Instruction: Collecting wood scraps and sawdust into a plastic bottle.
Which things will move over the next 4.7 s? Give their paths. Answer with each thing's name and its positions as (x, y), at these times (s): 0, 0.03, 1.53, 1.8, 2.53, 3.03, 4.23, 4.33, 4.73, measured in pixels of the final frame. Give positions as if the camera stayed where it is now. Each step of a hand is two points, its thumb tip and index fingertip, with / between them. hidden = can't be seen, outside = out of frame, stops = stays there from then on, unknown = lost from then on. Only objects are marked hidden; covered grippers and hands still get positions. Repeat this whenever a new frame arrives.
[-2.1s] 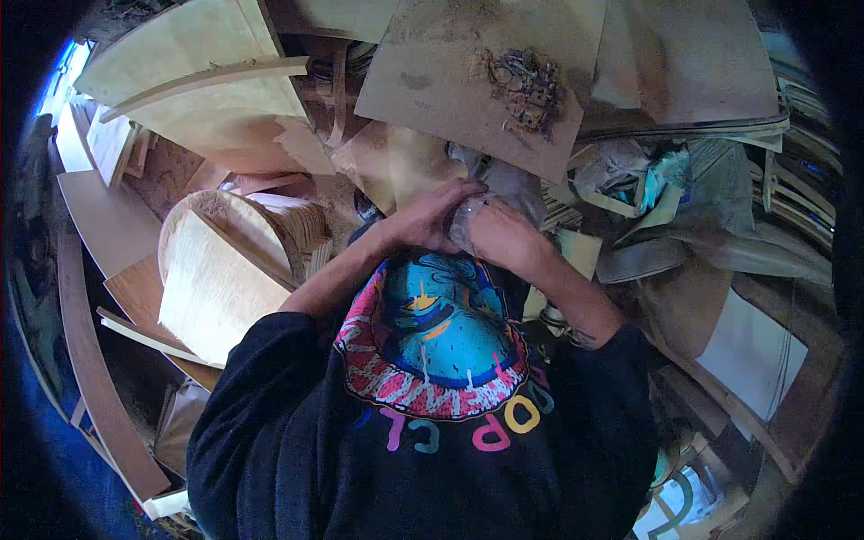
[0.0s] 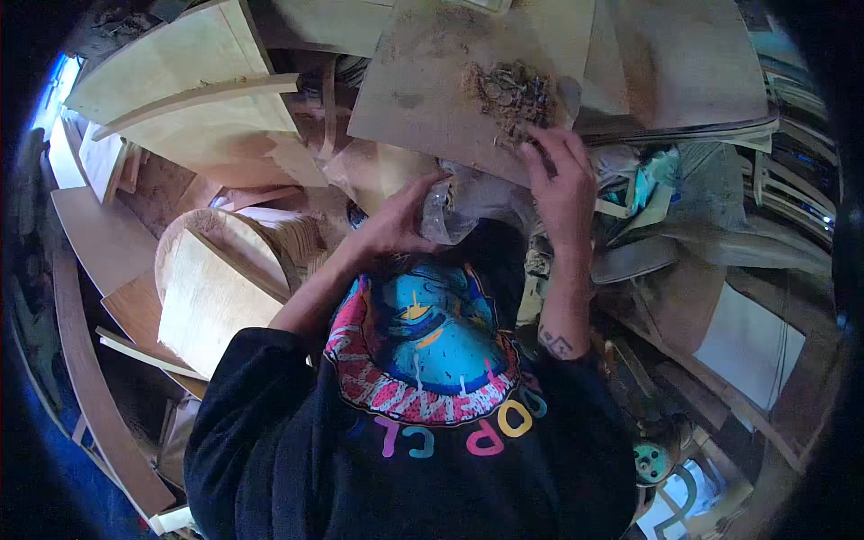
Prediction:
clear cut plastic bottle: (447, 211) (446, 210) (458, 205) (455, 202) (451, 201) (452, 202) (461, 200) (465, 199) (455, 200)
left hand: (440, 247)/(443, 174) (440, 247)/(443, 174) (456, 247)/(451, 169) (457, 243)/(448, 167) (454, 244)/(442, 164) (454, 245)/(445, 163) (461, 244)/(450, 165) (464, 244)/(455, 161) (460, 244)/(447, 162)
right hand: (530, 148)/(536, 131) (529, 146)/(535, 129) (502, 136)/(509, 109) (501, 140)/(509, 111) (511, 128)/(514, 120) (522, 102)/(524, 84) (511, 85)/(518, 68) (513, 83)/(524, 70) (508, 181)/(507, 162)

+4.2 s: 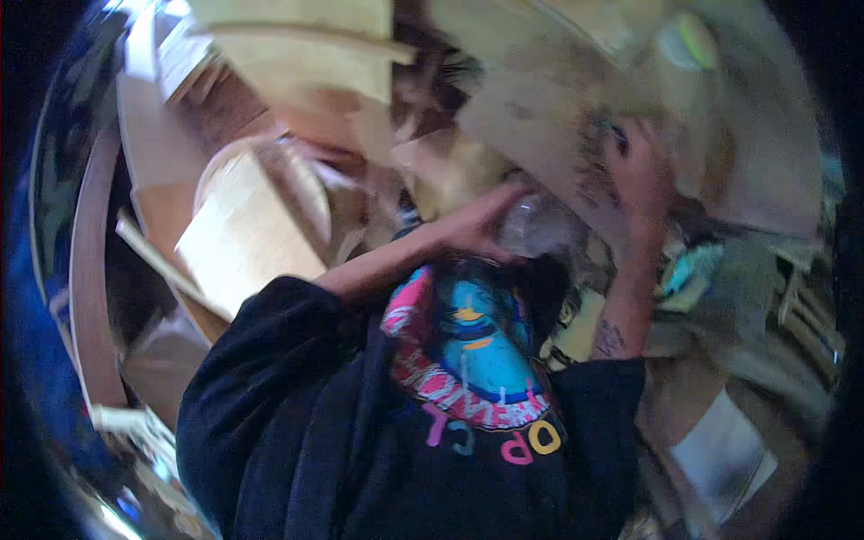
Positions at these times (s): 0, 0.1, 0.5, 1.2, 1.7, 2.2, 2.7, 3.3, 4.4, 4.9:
clear cut plastic bottle: (531, 224) (535, 225) (525, 222) (519, 221) stops
right hand: (611, 136)/(621, 122) (613, 134)/(624, 126) (589, 220)/(592, 203) (635, 150)/(637, 144) (637, 153)/(637, 145) (621, 146)/(631, 137) (649, 152)/(652, 144) (606, 208)/(607, 185) (622, 143)/(618, 124) (619, 155)/(620, 141)

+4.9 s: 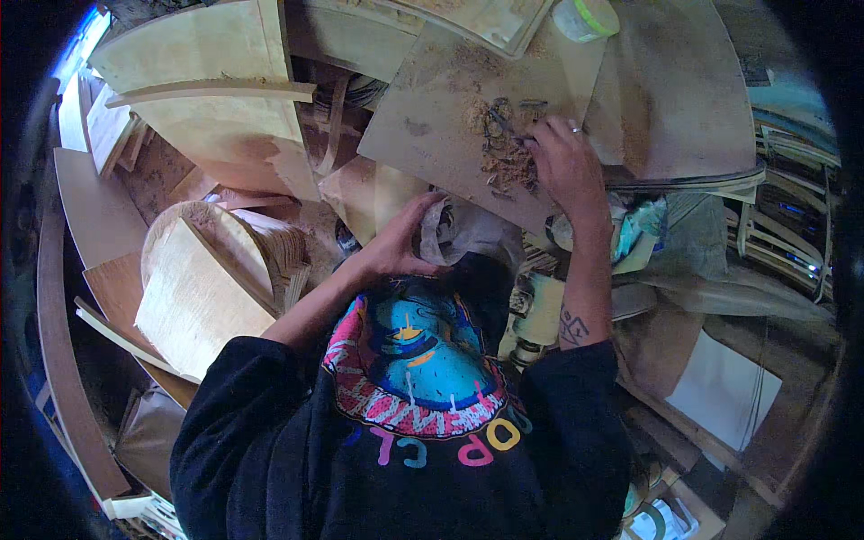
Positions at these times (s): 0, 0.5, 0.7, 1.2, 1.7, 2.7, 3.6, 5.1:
thick gray metal bolt: (533, 103) (533, 103) (533, 103) (537, 88) hidden hidden (560, 82) (560, 82)
right hand: (534, 144)/(533, 130) (558, 131)/(557, 123) (545, 125)/(547, 121) (530, 101)/(535, 88) (505, 118)/(510, 110) (557, 96)/(558, 80) (540, 133)/(546, 127) (496, 132)/(501, 122)

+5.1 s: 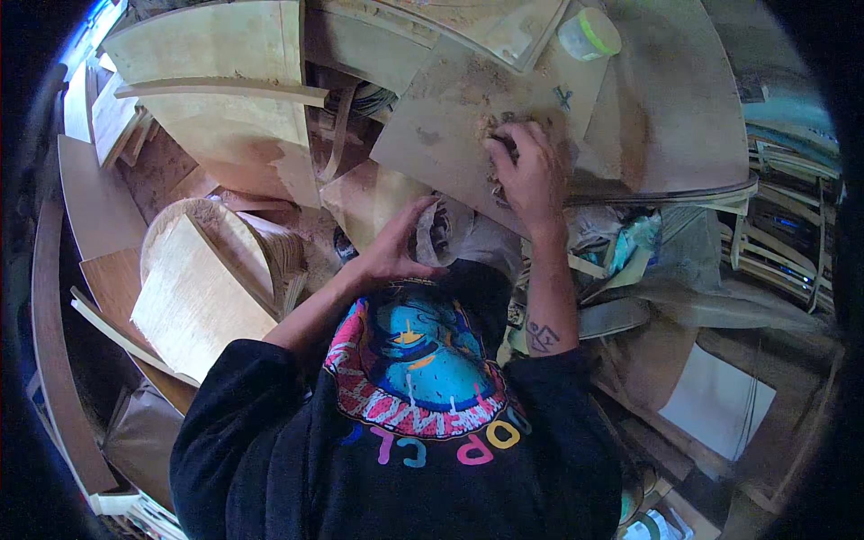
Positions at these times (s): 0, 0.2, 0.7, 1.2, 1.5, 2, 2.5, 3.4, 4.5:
clear cut plastic bottle: (437, 232) (435, 230) (435, 230) (437, 233) (436, 234) (436, 234) (462, 238) (452, 236) (461, 237)
right hand: (501, 144)/(506, 136) (517, 156)/(520, 145) (508, 163)/(507, 151) (489, 222)/(481, 201) (524, 179)/(525, 166) (510, 202)/(501, 176) (506, 209)/(502, 188) (538, 206)/(539, 191) (516, 214)/(517, 196)

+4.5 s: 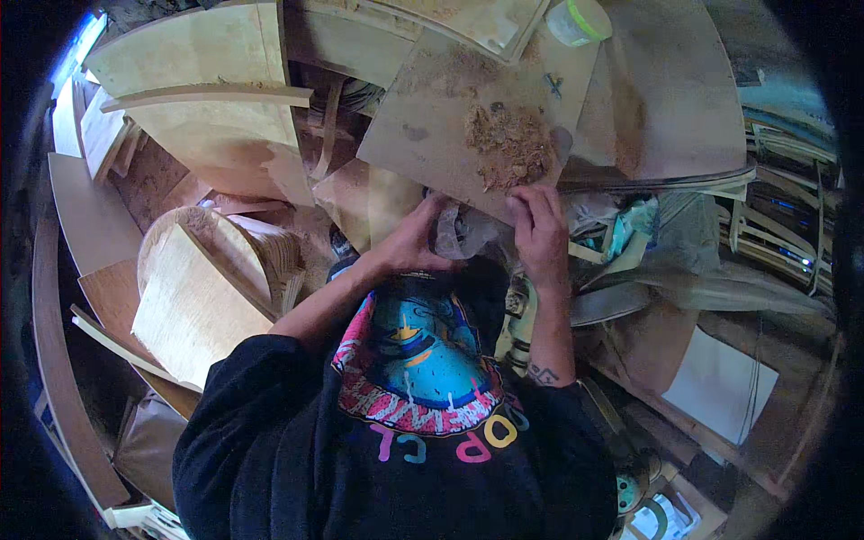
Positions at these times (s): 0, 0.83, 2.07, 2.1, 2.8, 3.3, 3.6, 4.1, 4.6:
left hand: (457, 267)/(455, 194) (453, 267)/(452, 195) (453, 269)/(448, 194) (453, 269)/(448, 194) (449, 270)/(446, 197) (448, 271)/(445, 197) (444, 271)/(440, 197) stops
right hand: (511, 206)/(511, 188) (543, 169)/(544, 154) (541, 182)/(541, 175) (537, 187)/(536, 180) (531, 181)/(537, 163) (561, 152)/(558, 147) (575, 115)/(578, 105) (530, 163)/(524, 141) (533, 163)/(532, 149)

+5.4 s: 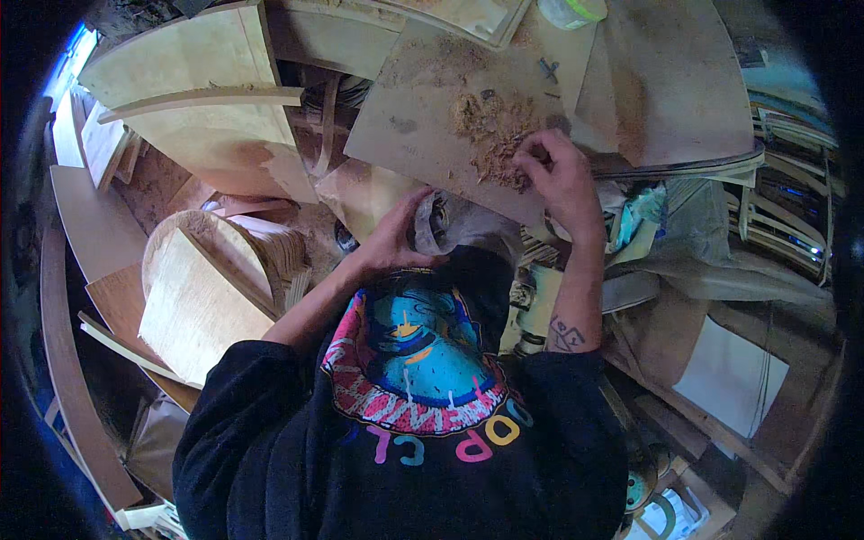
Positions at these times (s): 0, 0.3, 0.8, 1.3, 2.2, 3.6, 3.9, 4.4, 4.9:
right hand: (524, 156)/(530, 144) (548, 154)/(549, 143) (481, 216)/(480, 197) (523, 166)/(524, 151) (538, 161)/(540, 154) (544, 178)/(547, 168) (543, 174)/(545, 164) (559, 133)/(561, 128) (562, 154)/(561, 146)

